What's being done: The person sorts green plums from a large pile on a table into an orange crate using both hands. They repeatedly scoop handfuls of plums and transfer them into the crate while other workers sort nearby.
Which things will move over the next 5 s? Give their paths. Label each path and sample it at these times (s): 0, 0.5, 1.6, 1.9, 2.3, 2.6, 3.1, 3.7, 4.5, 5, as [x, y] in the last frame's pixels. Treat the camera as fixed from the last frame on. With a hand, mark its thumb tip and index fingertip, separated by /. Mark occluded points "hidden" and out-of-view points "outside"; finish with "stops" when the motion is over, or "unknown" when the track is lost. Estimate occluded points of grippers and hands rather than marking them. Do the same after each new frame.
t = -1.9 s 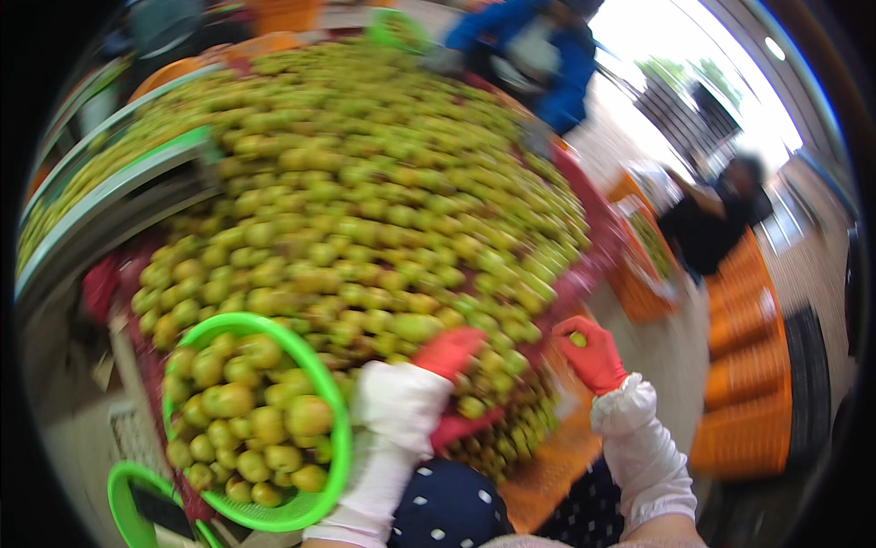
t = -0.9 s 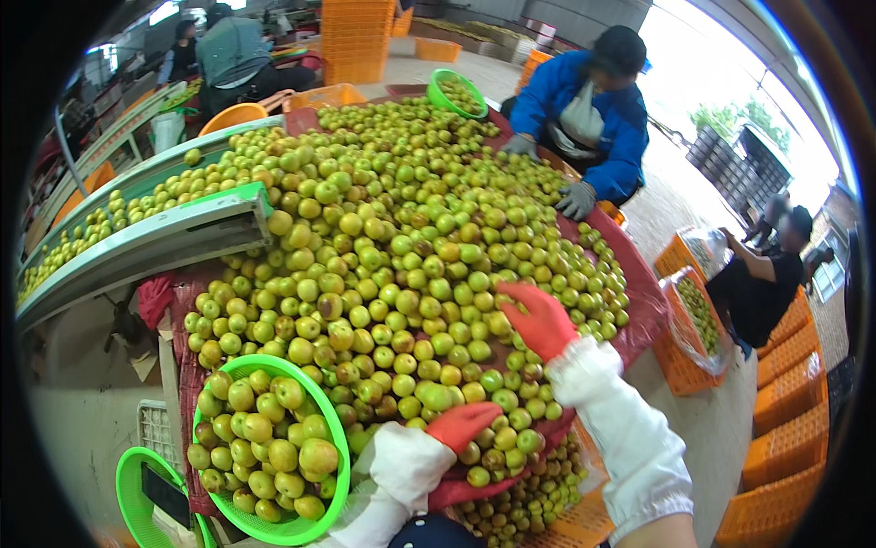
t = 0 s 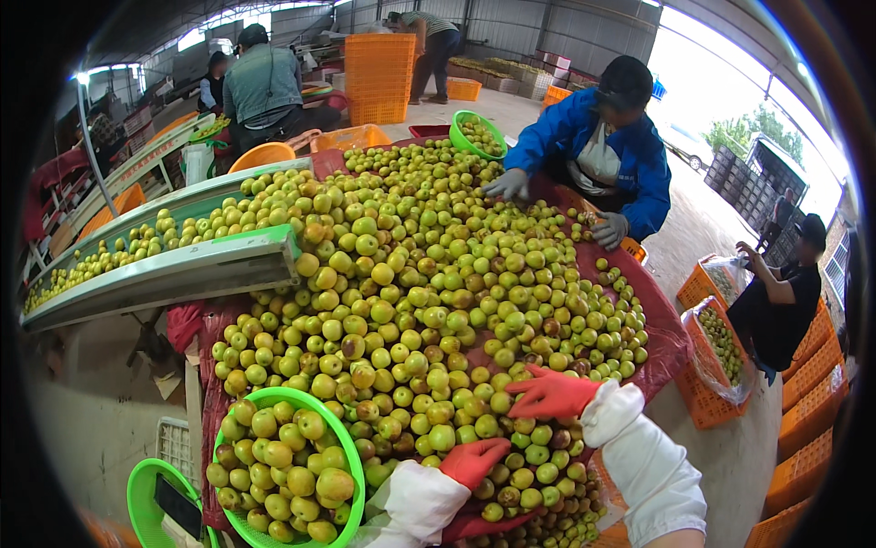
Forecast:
bunch of green plums: hidden hidden [522, 440] [522, 431] [515, 438] [517, 444] [508, 472] [501, 477] [546, 495] hidden
left hand: [503, 447]/[506, 444] [497, 448]/[494, 431] [484, 429]/[465, 401] [480, 424]/[466, 399] [471, 413]/[468, 399] [476, 410]/[474, 399] [476, 429]/[481, 401] [474, 420]/[483, 403] [542, 500]/[551, 459] [409, 417]/[411, 399]
right hand: [519, 409]/[510, 404] [482, 336]/[487, 305] [520, 389]/[508, 369] [569, 346]/[571, 334] [565, 355]/[550, 352] [560, 363]/[545, 359] [518, 418]/[516, 406] [529, 492]/[533, 474] [561, 390]/[559, 375] [478, 404]/[472, 395]

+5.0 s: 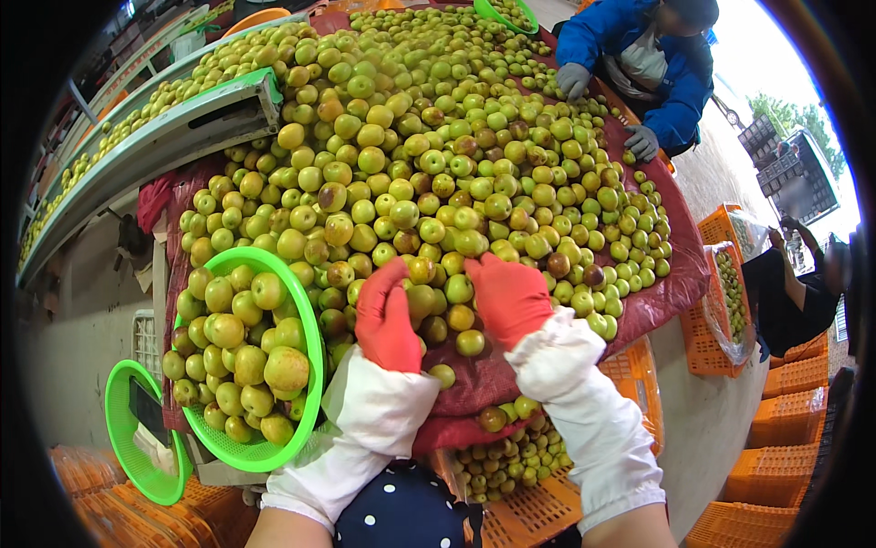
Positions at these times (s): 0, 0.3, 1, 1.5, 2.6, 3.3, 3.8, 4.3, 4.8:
green plum: hidden hidden hidden hidden hidden [500, 307] [615, 378] hidden hidden
bunch of green plums: hidden hidden hidden [520, 314] [482, 355] [499, 359] [517, 341] [517, 341] [507, 333]
left hand: [393, 283]/[398, 261] [385, 271]/[388, 247] [436, 301]/[403, 256] [432, 270]/[407, 242] [430, 265]/[451, 259] [478, 294]/[472, 282] [463, 289]/[458, 277] [455, 277]/[451, 267] [436, 273]/[442, 260]
right hand: [479, 277]/[473, 267] [491, 321]/[488, 294] [679, 536]/[692, 525] [593, 222]/[592, 200] [501, 313]/[489, 291] [500, 293]/[492, 328] [609, 388]/[608, 379] [681, 531]/[684, 535] [602, 237]/[598, 236]

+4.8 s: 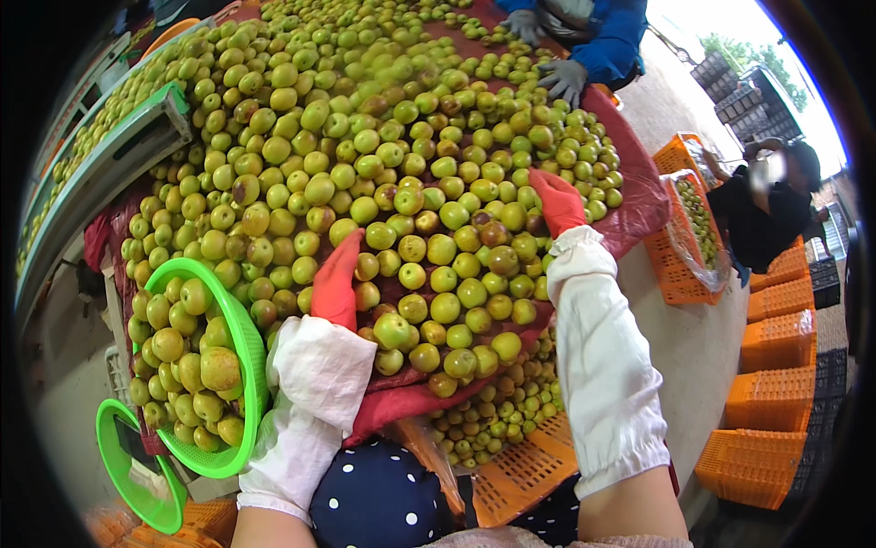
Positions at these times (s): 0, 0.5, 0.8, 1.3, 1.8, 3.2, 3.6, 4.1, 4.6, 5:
bunch of green plums: [452, 290] [463, 313] [512, 366] hidden hidden hidden hidden hidden hidden hidden
bunch of green plums: hidden hidden hidden hidden [389, 195] [409, 248] [430, 290] [487, 338] hidden hidden
left hand: [354, 244]/[363, 229] [414, 259]/[429, 249] [519, 382]/[527, 330] [330, 253]/[292, 231] [323, 210]/[305, 199] [323, 233]/[326, 212] [335, 230]/[337, 206] [470, 287]/[475, 262] [418, 260]/[419, 231] [310, 223]/[269, 208]
right hand: [534, 173]/[532, 174] [486, 230]/[463, 217] [517, 322]/[486, 305] [510, 206]/[498, 185] [429, 156]/[413, 128] [418, 126]/[423, 113] [418, 231]/[401, 223] [519, 277]/[509, 293] [507, 205]/[504, 218] [292, 141]/[301, 113]

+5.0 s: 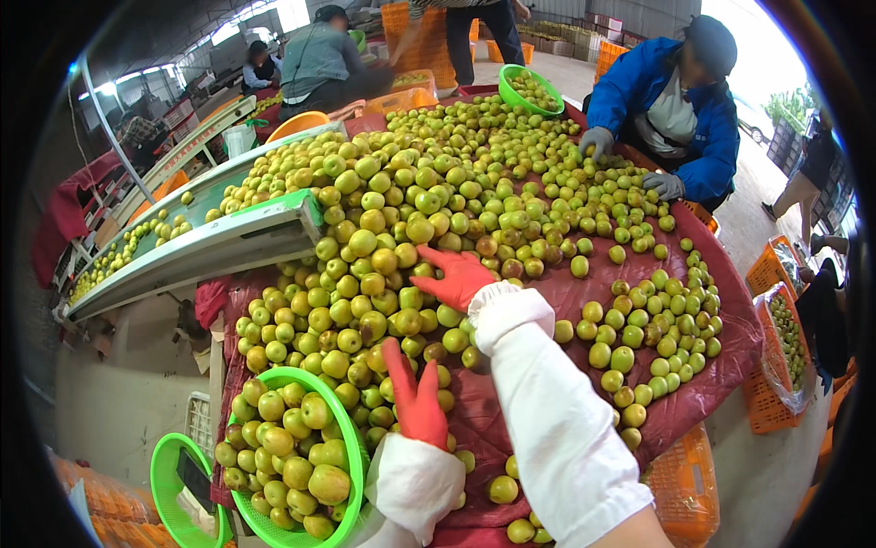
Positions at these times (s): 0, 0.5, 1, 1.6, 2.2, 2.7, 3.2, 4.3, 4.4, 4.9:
bunch of green plums: hidden [553, 406] [531, 409] [543, 404] [562, 454] [599, 493] [577, 526] hidden hidden hidden
left hand: [435, 368]/[396, 342] [461, 384]/[450, 361] [485, 380]/[475, 357] [469, 373]/[452, 346] [538, 407]/[529, 374] [598, 500]/[604, 464] [579, 485]/[603, 470] [433, 386]/[421, 369] [433, 388]/[422, 370] [446, 388]/[429, 370]
right hand: [423, 281]/[432, 250] [563, 269]/[564, 259] [499, 332]/[491, 320] [587, 292]/[584, 282] [541, 360]/[521, 380] [611, 439]/[594, 453] [617, 457]/[601, 467] [311, 330]/[309, 312] [315, 337]/[316, 320] [429, 342]/[444, 325]

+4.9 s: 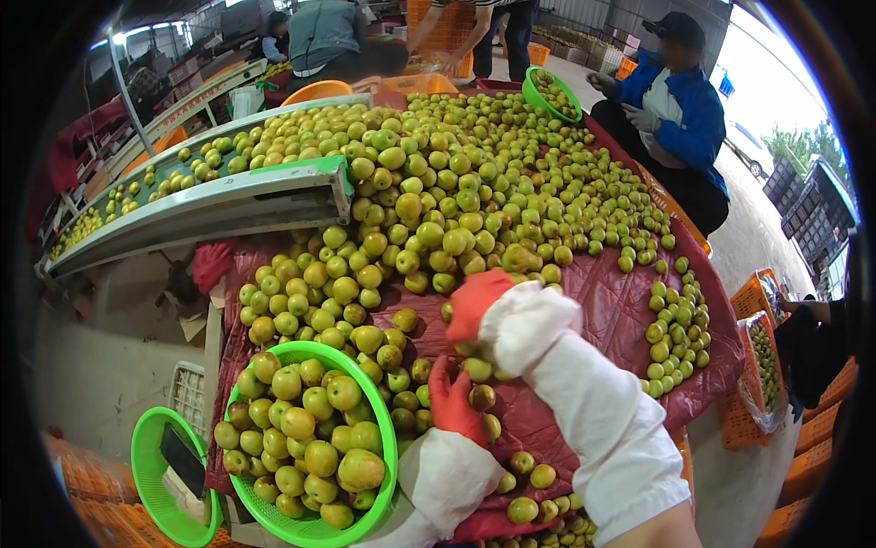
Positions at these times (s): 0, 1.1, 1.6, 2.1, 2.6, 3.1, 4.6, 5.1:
bunch of green plums: [479, 363] [534, 400] [547, 412] [595, 491] hidden hidden hidden hidden
handful of green plums: hidden hidden hidden [627, 381] [627, 381] [600, 394] [550, 443] [559, 447]
left hand: [465, 374]/[446, 354] [483, 360]/[459, 336] [514, 375]/[503, 346] [608, 475]/[608, 460] [529, 400]/[532, 380] [523, 395]/[518, 370] [524, 510]/[534, 480] [478, 449]/[467, 405]
right hand: [454, 327]/[467, 311] [581, 275]/[580, 261] [542, 325]/[518, 328] [620, 436]/[599, 453] [650, 363]/[640, 361] [604, 362]/[594, 357] [512, 489]/[523, 463] [588, 524]/[587, 517]

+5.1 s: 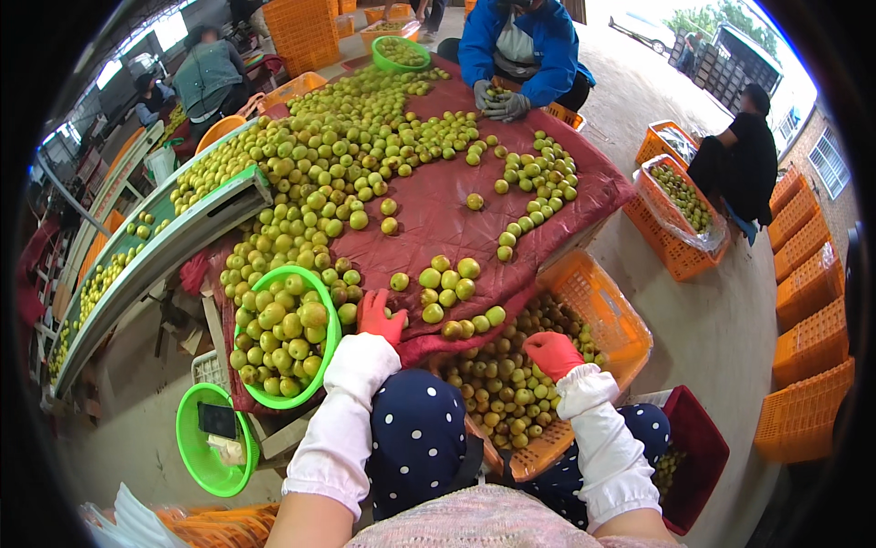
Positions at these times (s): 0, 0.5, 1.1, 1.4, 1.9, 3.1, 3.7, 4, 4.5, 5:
handful of green plums: [449, 285] [449, 285] [463, 284] [487, 332] hidden hidden hidden hidden hidden hidden
left hand: [405, 314]/[386, 287] [467, 311]/[469, 295] [449, 280]/[449, 265] [483, 325]/[492, 301] [481, 281]/[495, 282] [485, 281]/[505, 285] [470, 265]/[480, 264] [404, 269]/[397, 252] [271, 244]/[260, 240] [254, 236]/[255, 246]
right hand: [523, 347]/[524, 345] [523, 305]/[522, 302] [463, 263]/[461, 256] [488, 320]/[480, 313] [492, 326]/[496, 321] [525, 385]/[535, 372] [478, 434]/[480, 423] [492, 356]/[489, 350] [467, 268]/[471, 270] [473, 163]/[476, 155]

